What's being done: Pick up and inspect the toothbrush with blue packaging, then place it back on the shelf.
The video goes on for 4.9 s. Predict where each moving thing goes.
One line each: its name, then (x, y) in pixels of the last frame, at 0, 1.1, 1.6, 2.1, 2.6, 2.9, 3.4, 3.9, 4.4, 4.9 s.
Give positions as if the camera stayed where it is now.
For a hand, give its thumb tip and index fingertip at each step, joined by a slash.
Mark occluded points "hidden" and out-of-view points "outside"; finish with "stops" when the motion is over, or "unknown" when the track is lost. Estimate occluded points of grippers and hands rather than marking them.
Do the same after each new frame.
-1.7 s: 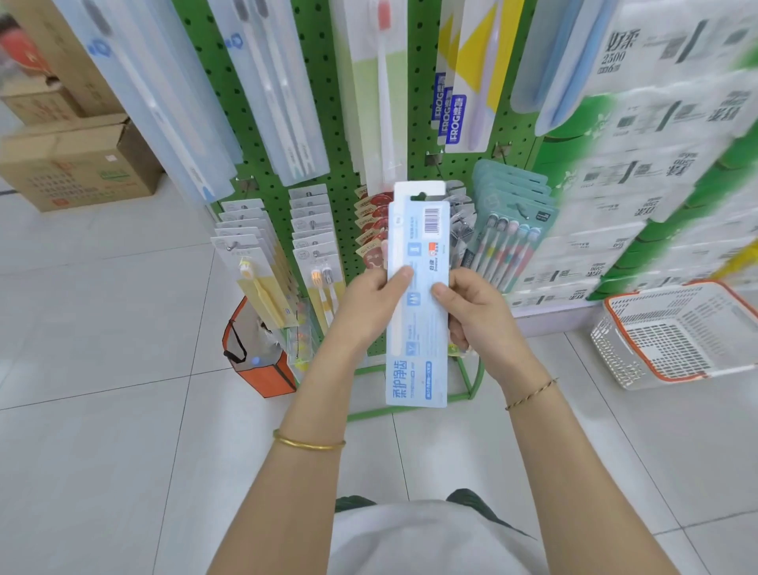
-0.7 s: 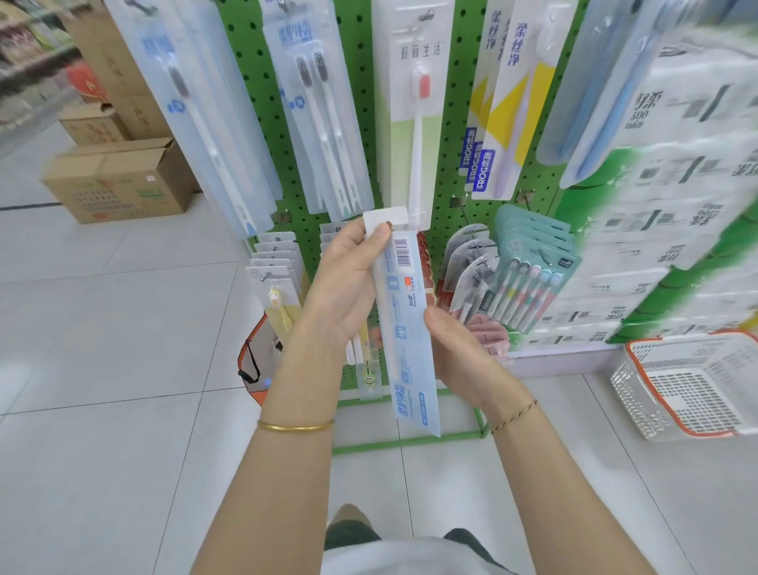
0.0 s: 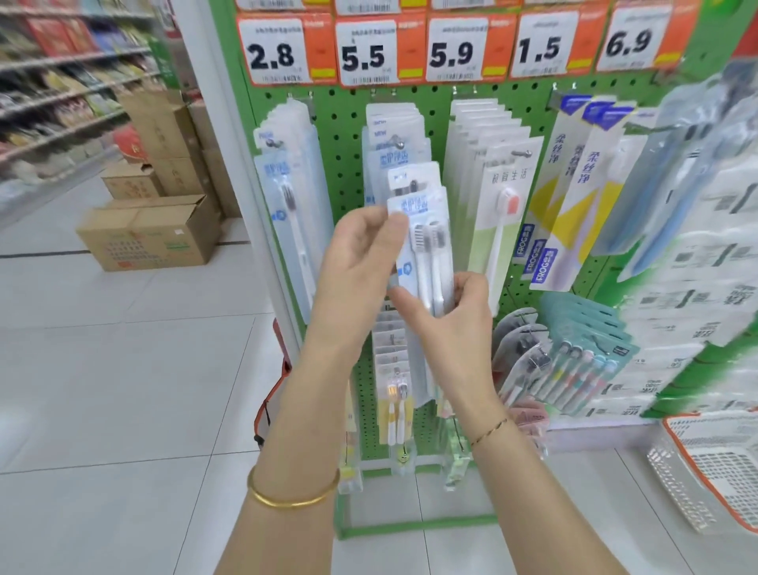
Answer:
blue twin toothbrush pack: (426, 279) (395, 244) (397, 234) (397, 221) (398, 226) (394, 224) (396, 233) stops
blue twin toothbrush pack: hidden hidden hidden (415, 196) (436, 215) (452, 239) (510, 343) (523, 392) (530, 395) (543, 403)
left hand: (397, 212)/(404, 211) (388, 193)/(384, 179) (397, 197)/(377, 160) (392, 187)/(365, 141) (387, 188)/(377, 148) (407, 204)/(404, 170) (501, 294)/(484, 272) (518, 327)/(509, 323) (528, 323)/(510, 317) (555, 385)/(532, 362)
right hand: (391, 289)/(439, 283) (449, 154)/(444, 145) (413, 111)/(400, 112) (419, 112)/(413, 120) (447, 112)/(453, 131) (477, 133)/(477, 152) (534, 253)/(536, 273) (543, 356)/(543, 375) (544, 369)/(570, 398) (565, 376)/(573, 404)

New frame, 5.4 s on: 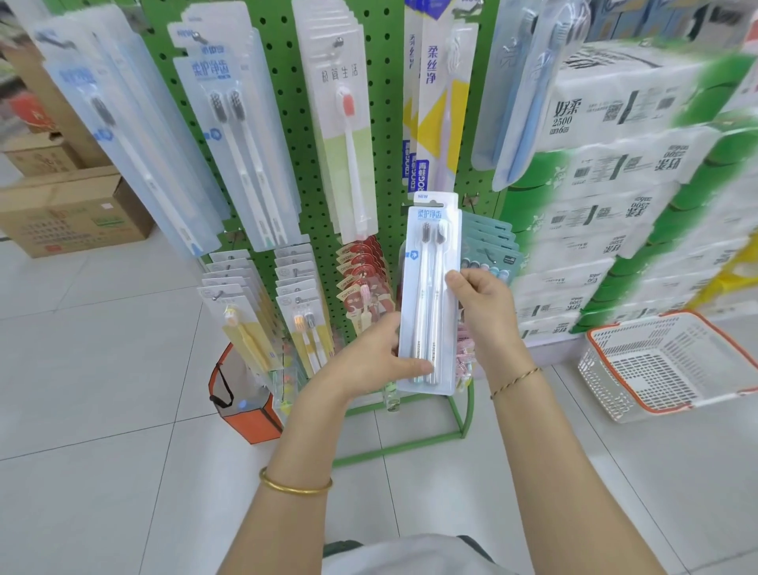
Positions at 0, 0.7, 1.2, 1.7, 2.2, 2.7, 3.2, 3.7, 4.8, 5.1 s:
blue twin toothbrush pack: (429, 296) (446, 297) (440, 280) (430, 282) (393, 313) (348, 297) (293, 225) (261, 164) (236, 151) (243, 146)
left hand: (428, 368)/(422, 322) (445, 392)/(424, 294) (424, 369)/(431, 295) (425, 336)/(427, 320) (372, 220)/(379, 229) (317, 196)/(331, 207) (227, 118)/(250, 128) (210, 120)/(200, 99) (190, 108)/(168, 46) (196, 80)/(155, 13)
right hand: (449, 271)/(459, 294) (459, 282)/(465, 306) (449, 273)/(444, 284) (450, 280)/(441, 280) (414, 304)/(409, 302) (349, 306)/(347, 292) (253, 251)/(278, 213) (210, 173)/(280, 169) (249, 157)/(289, 133) outside

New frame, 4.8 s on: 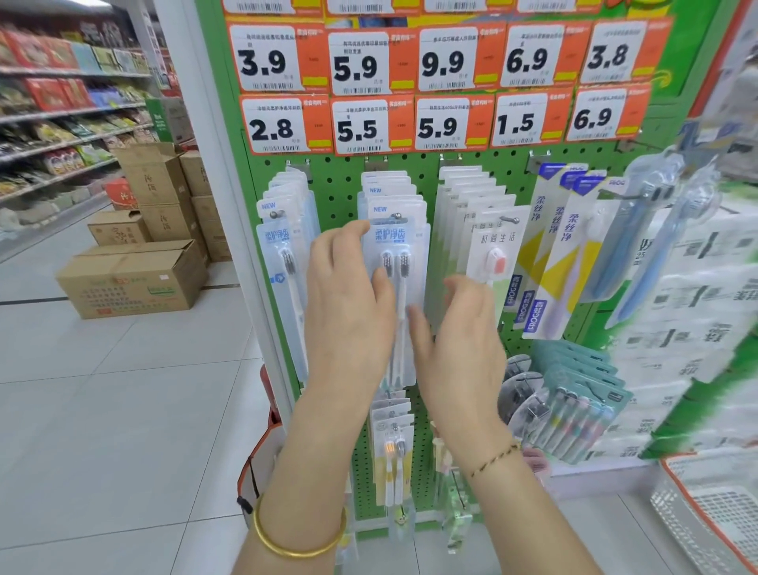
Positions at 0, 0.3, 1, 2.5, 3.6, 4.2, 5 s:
blue twin toothbrush pack: hidden hidden (416, 278) (532, 428) (553, 472) (566, 474) (616, 465)
left hand: (374, 267)/(366, 218) (386, 245)/(363, 192) (387, 240)/(366, 187) (539, 391)/(512, 352) (526, 364)/(515, 367) (576, 462)/(555, 429) outside/(578, 467)
right hand: (407, 305)/(445, 284) (422, 165)/(410, 164) (402, 179)/(392, 184) (547, 333)/(541, 341) (565, 453)/(574, 476) (586, 450)/(581, 467) (627, 449)/(629, 471)

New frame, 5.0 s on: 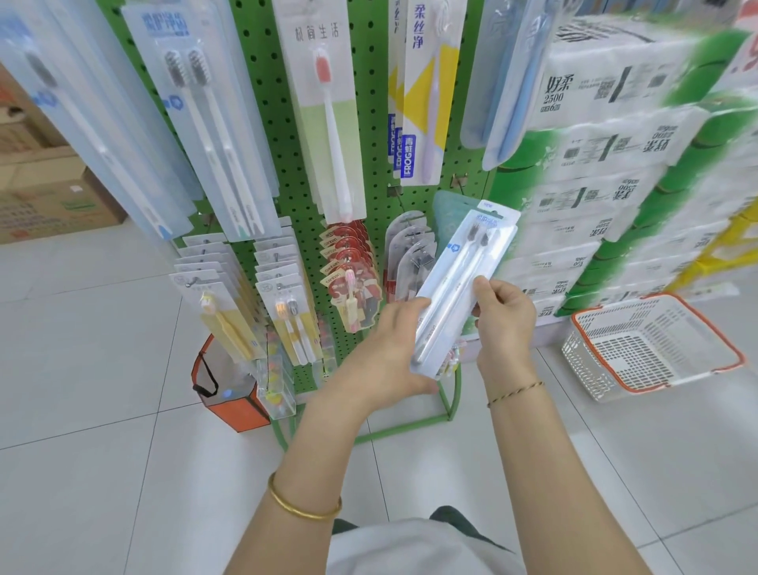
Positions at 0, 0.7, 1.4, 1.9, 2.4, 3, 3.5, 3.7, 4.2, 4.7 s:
blue twin toothbrush pack: (463, 288) (441, 275) (428, 270) (391, 289) (352, 306) (269, 245) (214, 136) (198, 123) (207, 127) (207, 124)
left hand: (442, 384)/(430, 294) (412, 340)/(444, 300) (428, 310)/(433, 301) (378, 233)/(366, 225) (321, 230)/(334, 233) (205, 164)/(236, 173) (207, 120)/(169, 75) (189, 92)/(151, 47) (194, 90)/(166, 70) (195, 93)/(180, 86)
right hand: (480, 276)/(473, 291) (451, 280)/(442, 281) (440, 276)/(440, 270) (410, 294)/(405, 286) (370, 332)/(374, 318) (257, 290)/(290, 248) (197, 198)/(282, 163) (177, 177)/(266, 151) (182, 166)/(268, 160) (211, 175)/(268, 144)

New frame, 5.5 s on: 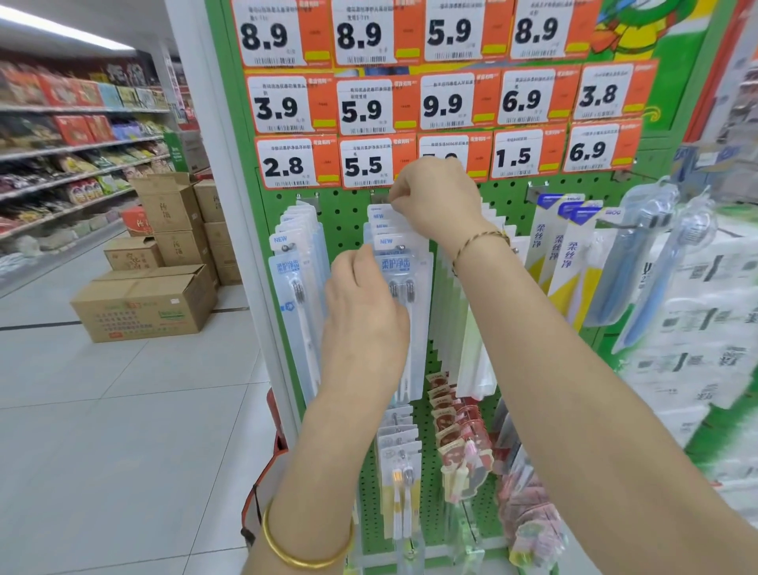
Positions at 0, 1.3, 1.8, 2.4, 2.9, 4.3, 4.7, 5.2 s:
blue twin toothbrush pack: hidden (468, 324) (571, 464) (571, 505) (564, 503) (596, 492) (593, 483) (575, 475)
left hand: (383, 293)/(363, 234) (427, 315)/(431, 280) (568, 421)/(541, 389) (549, 418)/(540, 416) (556, 440)/(540, 430) (598, 456)/(585, 378) (606, 440)/(565, 374) (541, 399)/(544, 380)
right hand: (412, 190)/(395, 197) (487, 228)/(480, 214) (579, 358)/(608, 352) (573, 464)/(575, 476) (570, 464)/(570, 478) (603, 466)/(597, 468) (599, 461)/(601, 476) (585, 468)/(583, 443)

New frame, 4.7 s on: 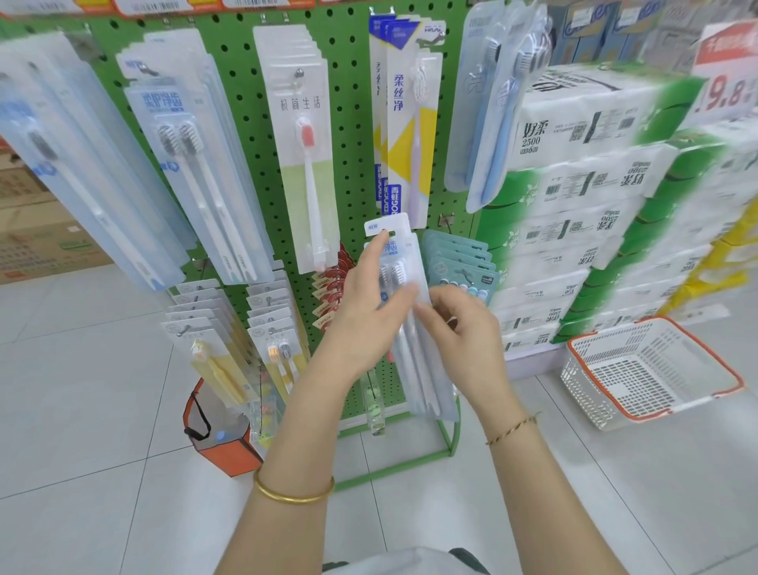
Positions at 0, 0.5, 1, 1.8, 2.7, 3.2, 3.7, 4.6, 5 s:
blue twin toothbrush pack: (410, 320) (400, 317) (397, 328) (438, 295) (314, 274) (207, 187) (198, 192) (194, 170) (194, 170)
left hand: (417, 279)/(390, 225) (368, 252)/(372, 233) (379, 238)/(382, 245) (429, 387)/(441, 346) (297, 336)/(306, 283) (168, 149)/(166, 142) (182, 155)/(168, 151) (184, 151)/(167, 135) (182, 138)/(113, 77)
right hand: (419, 301)/(422, 315) (410, 310)/(413, 290) (414, 316)/(417, 320) (459, 286)/(458, 295) (280, 281)/(305, 243) (167, 213)/(252, 174) (162, 209)/(241, 177) (197, 12)/(191, 11) (206, 22)/(197, 24)

